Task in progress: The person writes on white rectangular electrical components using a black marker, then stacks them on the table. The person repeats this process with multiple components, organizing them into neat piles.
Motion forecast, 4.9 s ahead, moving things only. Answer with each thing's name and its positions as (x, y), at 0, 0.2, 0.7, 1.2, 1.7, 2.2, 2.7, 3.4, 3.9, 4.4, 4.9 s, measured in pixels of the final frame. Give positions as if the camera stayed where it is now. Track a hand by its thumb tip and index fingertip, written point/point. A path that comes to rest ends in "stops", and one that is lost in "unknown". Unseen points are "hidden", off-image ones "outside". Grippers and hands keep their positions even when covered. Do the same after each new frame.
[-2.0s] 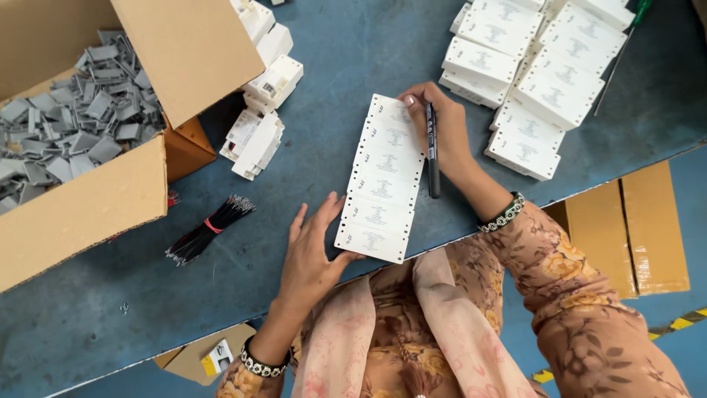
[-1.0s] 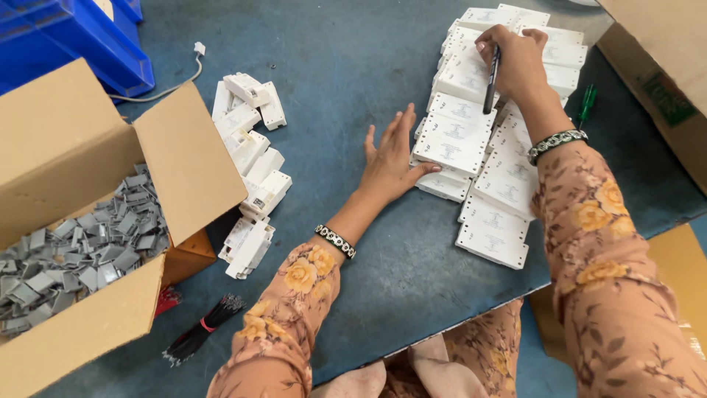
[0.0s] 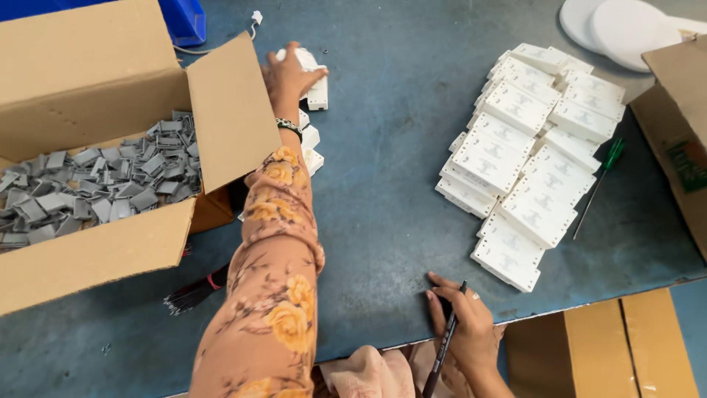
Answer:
black marker: (444, 343) (443, 345) (463, 361) (467, 370) (470, 370) (447, 365) (469, 364) (435, 306) (433, 311) (441, 349) (439, 344)
white rectangular component: hidden (349, 124) (382, 286) (376, 317) (350, 335) (350, 336) (350, 336) (350, 336) (357, 346) (359, 322) (359, 322)
white rectangular component: hidden hidden (359, 289) (372, 307) (372, 307) (372, 307) (372, 307) (372, 307) (383, 336) (375, 301) (375, 301)
white rectangular component: hidden hidden (388, 271) (400, 290) (400, 290) (403, 290) (406, 305) (406, 302) (406, 304) (400, 287) (400, 287)
white rectangular component: hidden (357, 106) (397, 251) (413, 263) (413, 263) (413, 263) (413, 263) (419, 265) (409, 271) (397, 256) (397, 256)
left hand: (327, 72)/(296, 37) (365, 131)/(364, 92) (366, 302)/(386, 256) (361, 328)/(375, 298) (338, 347)/(356, 320) (352, 309)/(346, 270) (378, 342)/(385, 293) (349, 307)/(354, 282) (364, 376)/(378, 298) (344, 255)/(346, 211) (302, 202)/(298, 164)
right hand: (429, 293)/(437, 290) (429, 295)/(436, 293) (440, 306)/(450, 303) (439, 312)/(449, 305) (442, 313)/(449, 307) (421, 318)/(435, 310) (431, 308)/(431, 304) (430, 276)/(436, 262) (418, 288)/(428, 267) (421, 313)/(440, 294) (429, 304)/(445, 295)

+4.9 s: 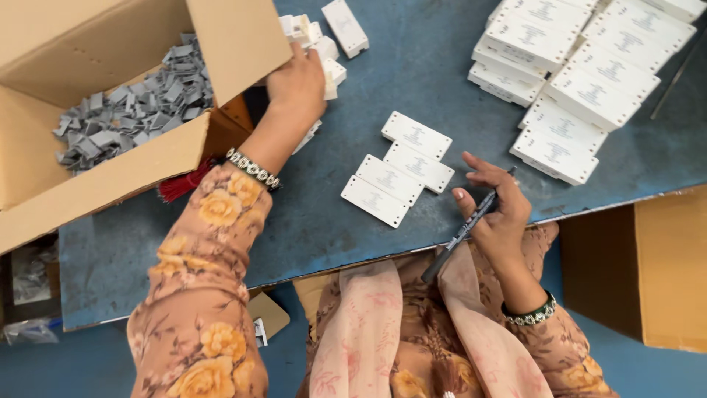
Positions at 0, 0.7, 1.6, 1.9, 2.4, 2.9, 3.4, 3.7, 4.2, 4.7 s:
black marker: (465, 230) (461, 232) (467, 232) (466, 236) (465, 238) (465, 238) (464, 237) (464, 237) (462, 240) (464, 246)
white rectangular component: hidden hidden (445, 139) (423, 138) stops
white rectangular component: hidden hidden (439, 109) (442, 79) (466, 118) (442, 123) stops
white rectangular component: hidden hidden hidden (375, 114) (375, 114) (382, 107) (386, 95) (370, 81) (366, 103) (374, 112)
left hand: (317, 99)/(306, 53) (323, 109)/(322, 71) (433, 115)/(452, 82) (445, 87)/(458, 49) (473, 101)/(473, 88) (370, 107)/(388, 73) (366, 74)/(386, 66) (374, 74)/(380, 71) (360, 111)/(368, 86) (400, 118)/(404, 83)
right hand: (454, 190)/(474, 179) (450, 193)/(467, 181) (460, 191)/(478, 183) (459, 194)/(478, 185) (458, 195)/(477, 187) (458, 195)/(477, 186) (457, 195)/(473, 187) (455, 197)/(471, 189) (455, 197)/(472, 191) (450, 208)/(470, 196)

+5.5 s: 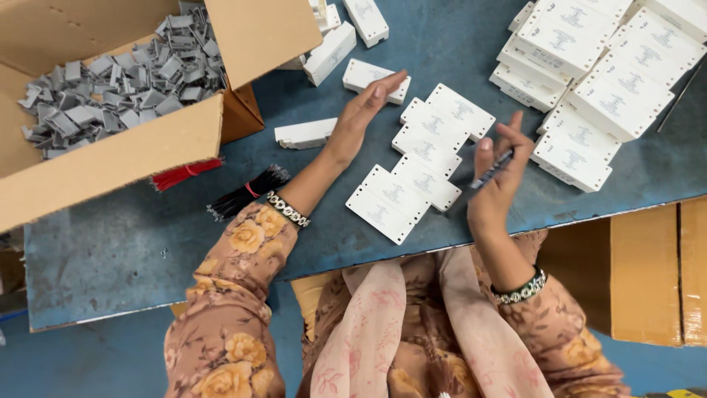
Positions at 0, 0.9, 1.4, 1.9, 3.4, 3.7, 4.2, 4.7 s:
black marker: (494, 169) (465, 187) (434, 162) (536, 176) (545, 224) (453, 234) (418, 252) (416, 255)
white rectangular component: (379, 214) (379, 214) (379, 214) (352, 201) (353, 212) (341, 217) stops
white rectangular component: (426, 182) (409, 179) (411, 185) stops
white rectangular component: (426, 151) (421, 158) (419, 163) (425, 166) stops
white rectangular component: (435, 126) (433, 136) (433, 140) (439, 143) stops
white rectangular component: (461, 112) (448, 116) (445, 115) (454, 121) stops
left hand: (378, 88)/(402, 75) (419, 115)/(432, 84) (414, 126)/(429, 99) (341, 224)/(370, 157) (346, 239)/(366, 191) (350, 238)/(358, 200) stops
right hand: (486, 140)/(498, 126) (470, 138)/(487, 122) (426, 131)/(443, 103) (504, 116)/(497, 92) (471, 190)/(468, 192) (373, 231)/(380, 228) (365, 239)/(366, 231) (368, 236)/(371, 230)

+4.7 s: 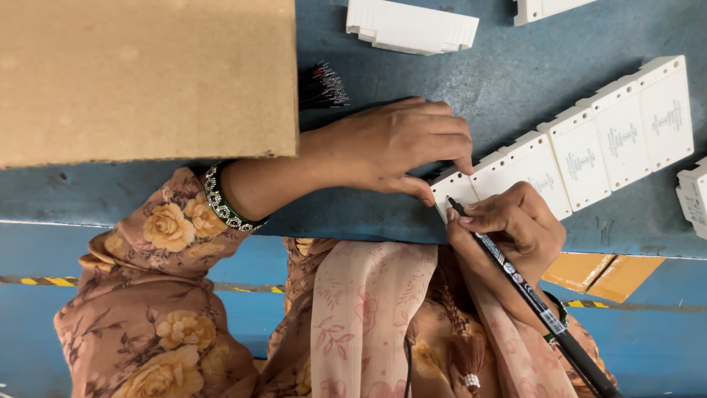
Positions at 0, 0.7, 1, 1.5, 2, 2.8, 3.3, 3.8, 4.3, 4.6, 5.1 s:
black marker: (530, 296) (536, 297) (540, 299) (540, 298) (543, 296) (547, 296) (587, 298) (576, 291) (580, 291) stops
white rectangular component: (457, 202) (458, 203) (458, 202) (457, 203) (458, 205) (459, 209) (466, 215) stops
left hand: (425, 213)/(464, 170) (425, 213)/(466, 171) (426, 212)/(465, 170) (425, 214)/(465, 170) (425, 211)/(463, 170) (427, 212)/(464, 170) (430, 210)/(481, 170) (423, 212)/(480, 180) stops
right hand: (453, 217)/(468, 219) (454, 218)/(469, 218) (454, 218)/(470, 220) (454, 216)/(471, 220) (456, 213)/(474, 218) (461, 213)/(478, 218) (484, 212)/(502, 222) (487, 211)/(508, 215) (489, 210)/(508, 212) (490, 212)/(509, 217) (492, 209)/(509, 218)

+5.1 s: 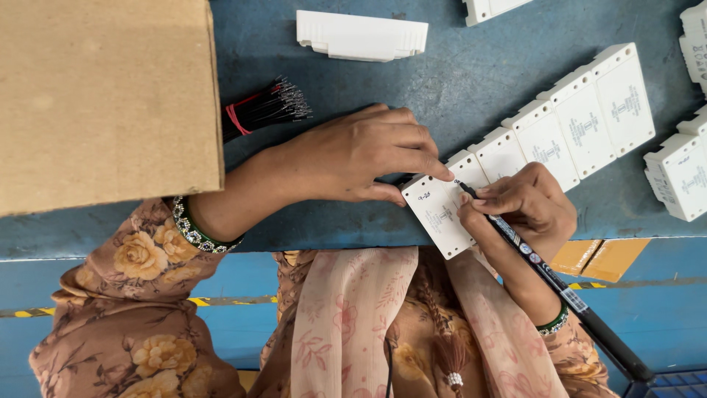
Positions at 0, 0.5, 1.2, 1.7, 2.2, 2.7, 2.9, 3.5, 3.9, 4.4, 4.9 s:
black marker: (555, 281) (555, 279) (563, 280) (584, 269) (565, 267) (566, 266) (573, 267) (569, 265) (578, 266) (577, 264) (600, 230)
white rectangular component: (472, 178) (471, 179) (472, 185) (464, 201) (466, 203) (466, 203) (465, 203) (466, 203) (466, 204) (466, 204) (469, 200)
white rectangular component: (504, 157) (504, 157) (504, 157) (496, 173) (496, 170) (496, 171) (495, 171) (496, 171) (495, 172) (496, 172) (493, 178)
white rectangular component: (545, 150) (545, 150) (545, 150) (545, 150) (545, 150) (545, 150) (545, 150) (545, 150) (545, 150) (545, 150) (539, 135)
left hand: (396, 212)/(450, 178) (396, 213)/(448, 177) (396, 212)/(449, 177) (432, 230)/(473, 150) (436, 223)/(472, 153) (439, 222)/(474, 154) (436, 222)/(475, 155) (435, 223)/(473, 156) (432, 224)/(472, 156) (433, 222)/(474, 154) (467, 202)/(502, 116)
right hand: (465, 204)/(482, 212) (469, 200)/(487, 208) (473, 198)/(490, 214) (494, 187)/(510, 196) (481, 188)/(501, 193) (481, 187)/(500, 195) (485, 185)/(501, 198) (484, 184)/(501, 195) (490, 185)/(505, 198) (490, 183)/(507, 194) (511, 152)/(528, 165)

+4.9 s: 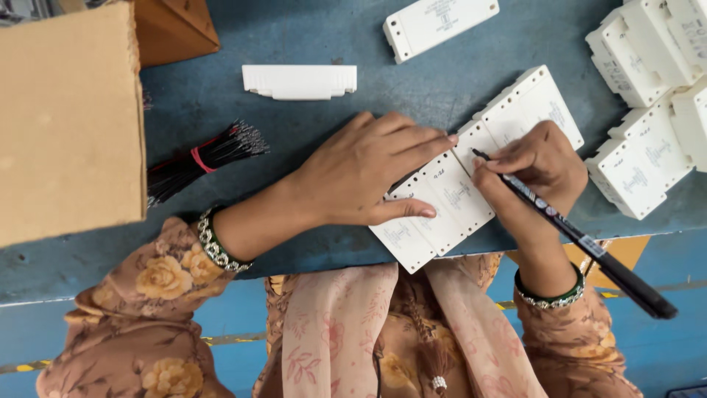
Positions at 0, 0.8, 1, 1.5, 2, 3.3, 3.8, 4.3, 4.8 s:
black marker: (574, 233) (571, 235) (571, 236) (572, 236) (576, 238) (596, 218) (590, 217) (598, 220) (595, 219)
white rectangular component: (482, 153) (482, 146) (482, 145) (483, 145) (483, 146) (498, 164) stops
white rectangular component: (513, 124) (513, 124) (513, 124) (513, 124) (513, 124) (525, 121) stops
left hand: (434, 219)/(455, 134) (435, 221)/(458, 139) (433, 222)/(458, 141) (432, 220)/(457, 141) (432, 221)/(456, 141) (475, 198)/(495, 110) stops
right hand: (479, 162)/(496, 174) (476, 164)/(493, 175) (476, 163)/(493, 174) (478, 164)/(494, 175) (479, 164)/(497, 175) (502, 147)/(520, 159) (498, 148)/(518, 153) (501, 147)/(520, 160) (502, 147)/(522, 158)

